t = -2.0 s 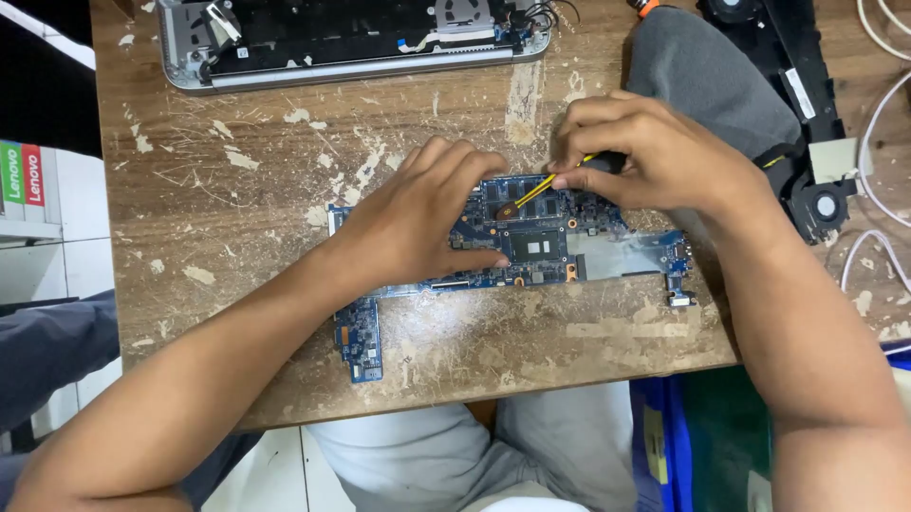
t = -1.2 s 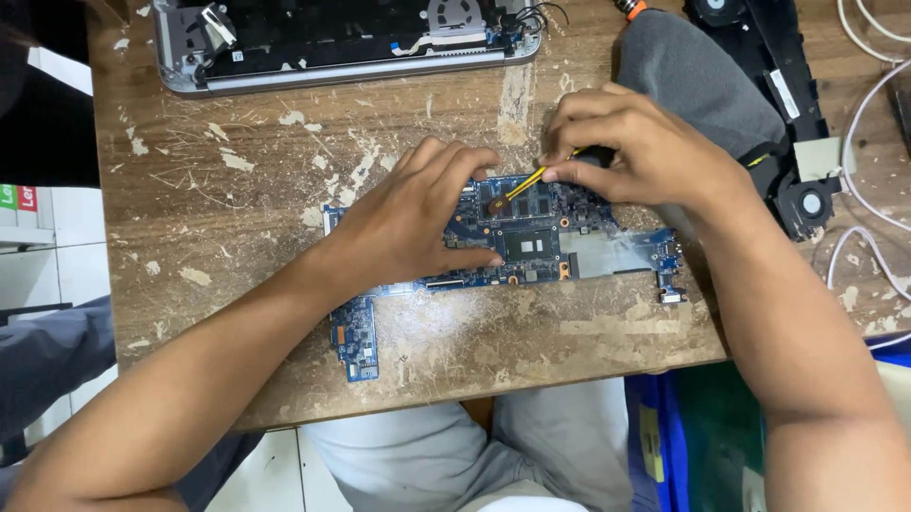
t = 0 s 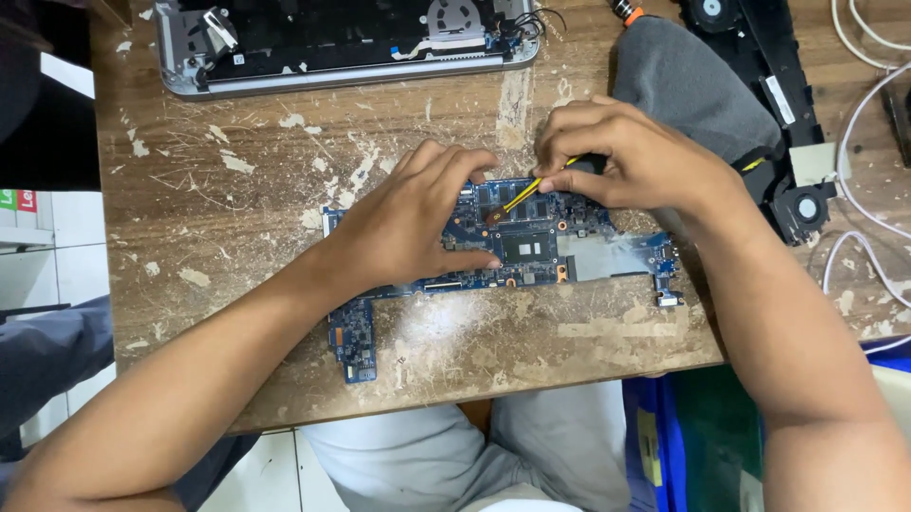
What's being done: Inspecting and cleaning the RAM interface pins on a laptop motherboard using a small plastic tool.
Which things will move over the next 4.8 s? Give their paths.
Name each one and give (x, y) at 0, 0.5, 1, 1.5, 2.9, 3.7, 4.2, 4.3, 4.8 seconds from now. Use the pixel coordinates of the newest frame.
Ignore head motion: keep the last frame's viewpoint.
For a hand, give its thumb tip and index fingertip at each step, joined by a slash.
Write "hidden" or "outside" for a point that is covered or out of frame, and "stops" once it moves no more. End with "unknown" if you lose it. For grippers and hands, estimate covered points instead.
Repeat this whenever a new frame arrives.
yellow plastic tweezers: (537, 183) (528, 174) (524, 167) (536, 163) (545, 193) (559, 156) (562, 186) (564, 191) (551, 178)
right hand: (542, 195)/(548, 183) (531, 184)/(544, 172) (531, 177)/(534, 165) (538, 174)/(551, 164) (550, 203)/(556, 196) (562, 165)/(568, 152) (569, 192)/(572, 188) (571, 203)/(579, 193) (556, 191)/(563, 180)

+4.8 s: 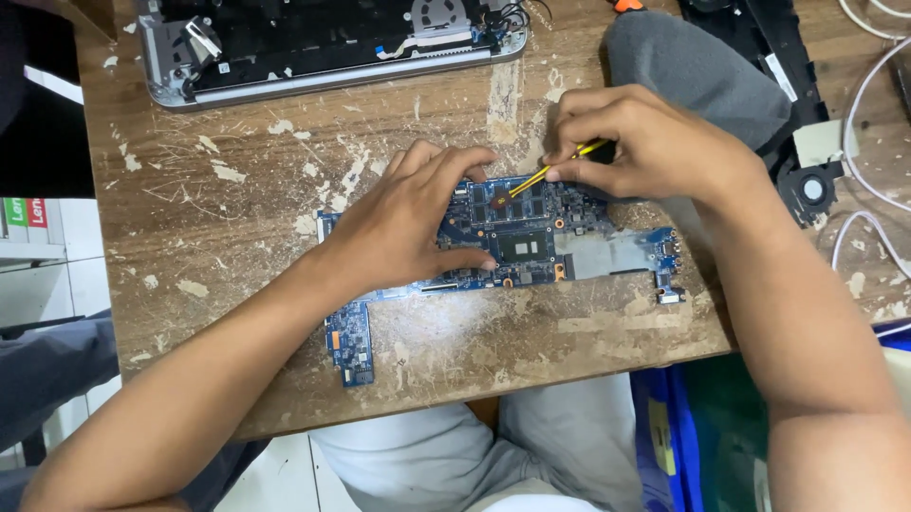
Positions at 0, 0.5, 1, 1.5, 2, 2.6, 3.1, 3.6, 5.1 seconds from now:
yellow plastic tweezers: (544, 172) (525, 182) (568, 173) (560, 176) (589, 173) (564, 177) (566, 186) (563, 165) (513, 180)
right hand: (549, 185)/(556, 173) (531, 192)/(547, 183) (577, 182)/(588, 175) (569, 184)/(576, 176) (597, 175)/(609, 173) (574, 182)/(582, 177) (574, 191)/(593, 178) (566, 173)/(580, 160) (515, 185)/(554, 176)

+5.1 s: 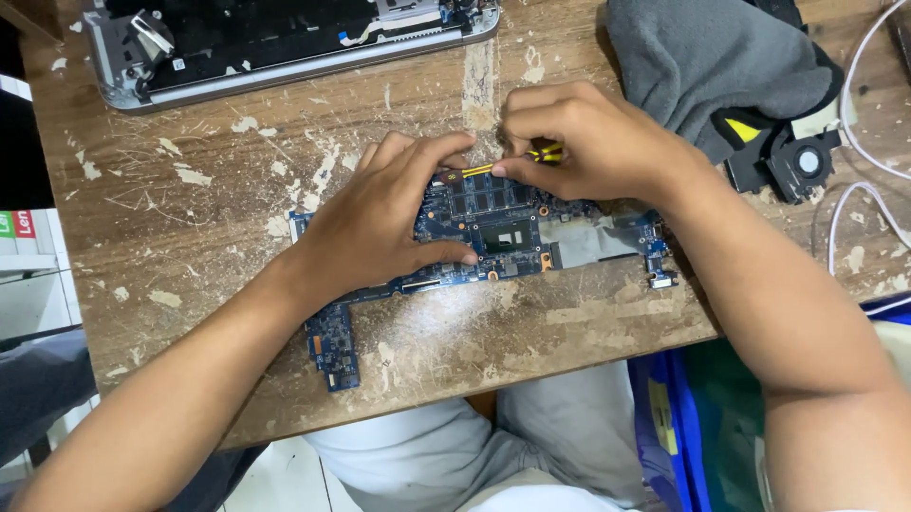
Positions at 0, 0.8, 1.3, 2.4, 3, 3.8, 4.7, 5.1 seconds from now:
yellow plastic tweezers: (492, 168) (496, 200) (536, 186) (564, 143) (541, 140) (483, 170) (561, 136) (546, 130)
right hand: (495, 172)/(535, 161) (507, 200)/(535, 193) (541, 193)/(587, 174) (567, 149)/(579, 139) (542, 146)/(568, 131) (487, 173)/(523, 168) (569, 137)/(566, 130) (559, 128)/(536, 121)

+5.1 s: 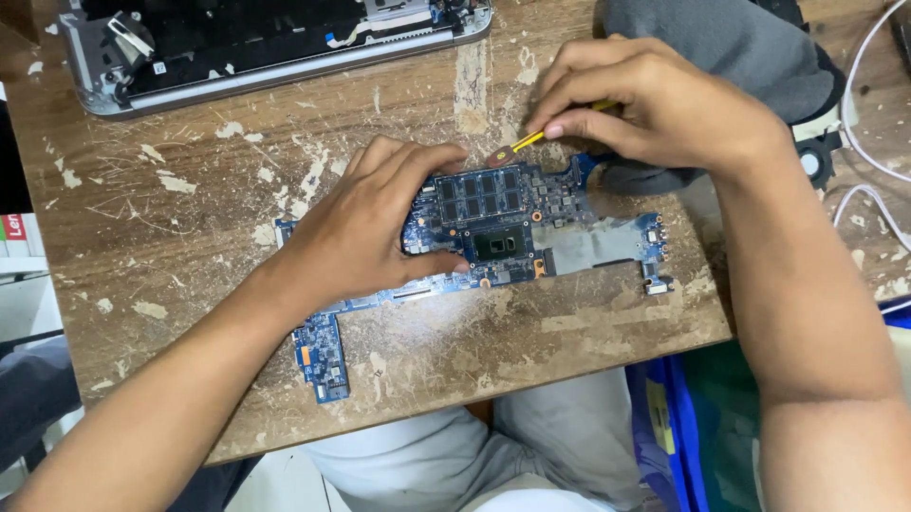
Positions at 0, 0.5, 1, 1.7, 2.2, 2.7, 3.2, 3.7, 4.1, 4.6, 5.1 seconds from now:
yellow plastic tweezers: (539, 135) (509, 162) (493, 174) (512, 126) (511, 118) (516, 109) (518, 95) (520, 97) (514, 91) (509, 98) (510, 125)
blue laptop motherboard: (464, 252) (452, 259) stops
left hand: (466, 273)/(462, 159) (449, 280)/(473, 178) (458, 268)/(490, 213) (472, 289)/(511, 213) (475, 289)/(517, 213) (474, 287)/(514, 206) (473, 289)/(497, 209) (471, 289)/(500, 207) (472, 288)/(499, 208) (474, 289)/(502, 209) (474, 295)/(492, 202)
right hand: (552, 134)/(529, 126) (523, 157)/(503, 158) (505, 157)/(488, 169) (508, 159)/(500, 98) (507, 158)/(492, 77) (502, 139)/(499, 70) (507, 124)/(503, 50) (509, 130)/(495, 42) (502, 120)/(493, 38) (499, 127)/(491, 58) (503, 161)/(488, 93)

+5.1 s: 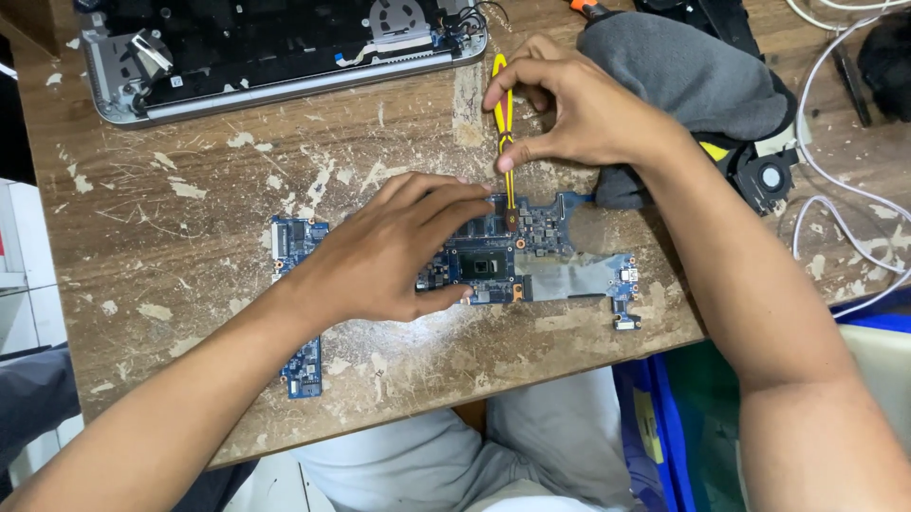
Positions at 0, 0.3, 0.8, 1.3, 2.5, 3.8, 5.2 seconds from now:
yellow plastic tweezers: (505, 139) (505, 159) (508, 154) (508, 157) (508, 149) (509, 125) (505, 127)
left hand: (474, 295)/(491, 208) (475, 295)/(490, 206) (473, 290)/(490, 208) (471, 292)/(488, 207) (468, 297)/(488, 207) (466, 293)/(494, 226) (469, 288)/(486, 225)
right hand: (499, 172)/(485, 110) (499, 195)/(484, 134) (504, 186)/(487, 125) (507, 189)/(489, 129) (502, 173)/(492, 116) (497, 154)/(496, 93) (496, 154)/(492, 94)

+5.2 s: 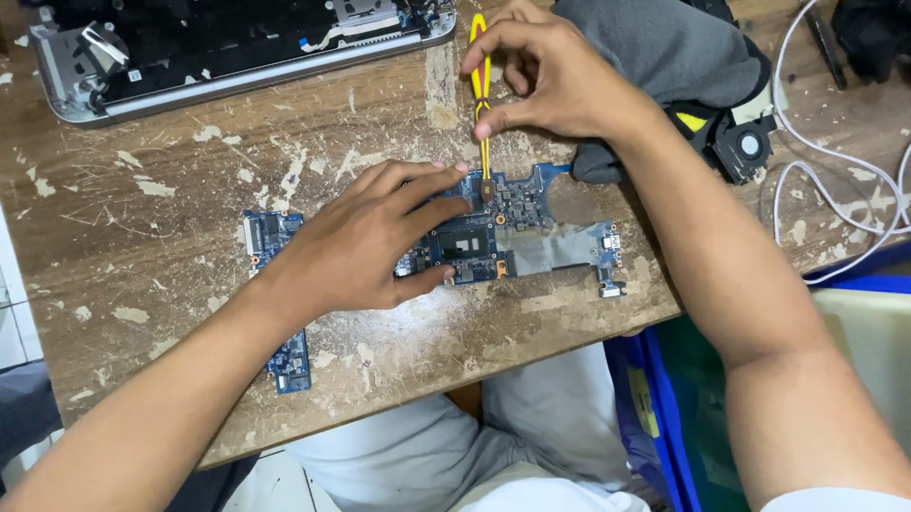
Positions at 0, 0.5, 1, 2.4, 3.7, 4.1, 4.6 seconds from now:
yellow plastic tweezers: (481, 107) (483, 122) (482, 102) (484, 99) (478, 119) (477, 119) (510, 134)
left hand: (454, 272)/(467, 207) (452, 273)/(465, 208) (451, 272)/(466, 209) (454, 276)/(462, 181) (451, 280)/(459, 176) (452, 281)/(466, 188) (451, 277)/(472, 209)
right hand: (474, 134)/(466, 72) (480, 150)/(462, 89) (476, 126)/(468, 65) (474, 109)/(468, 19) (473, 132)/(460, 42) (474, 135)/(465, 56) (504, 155)/(531, 107)

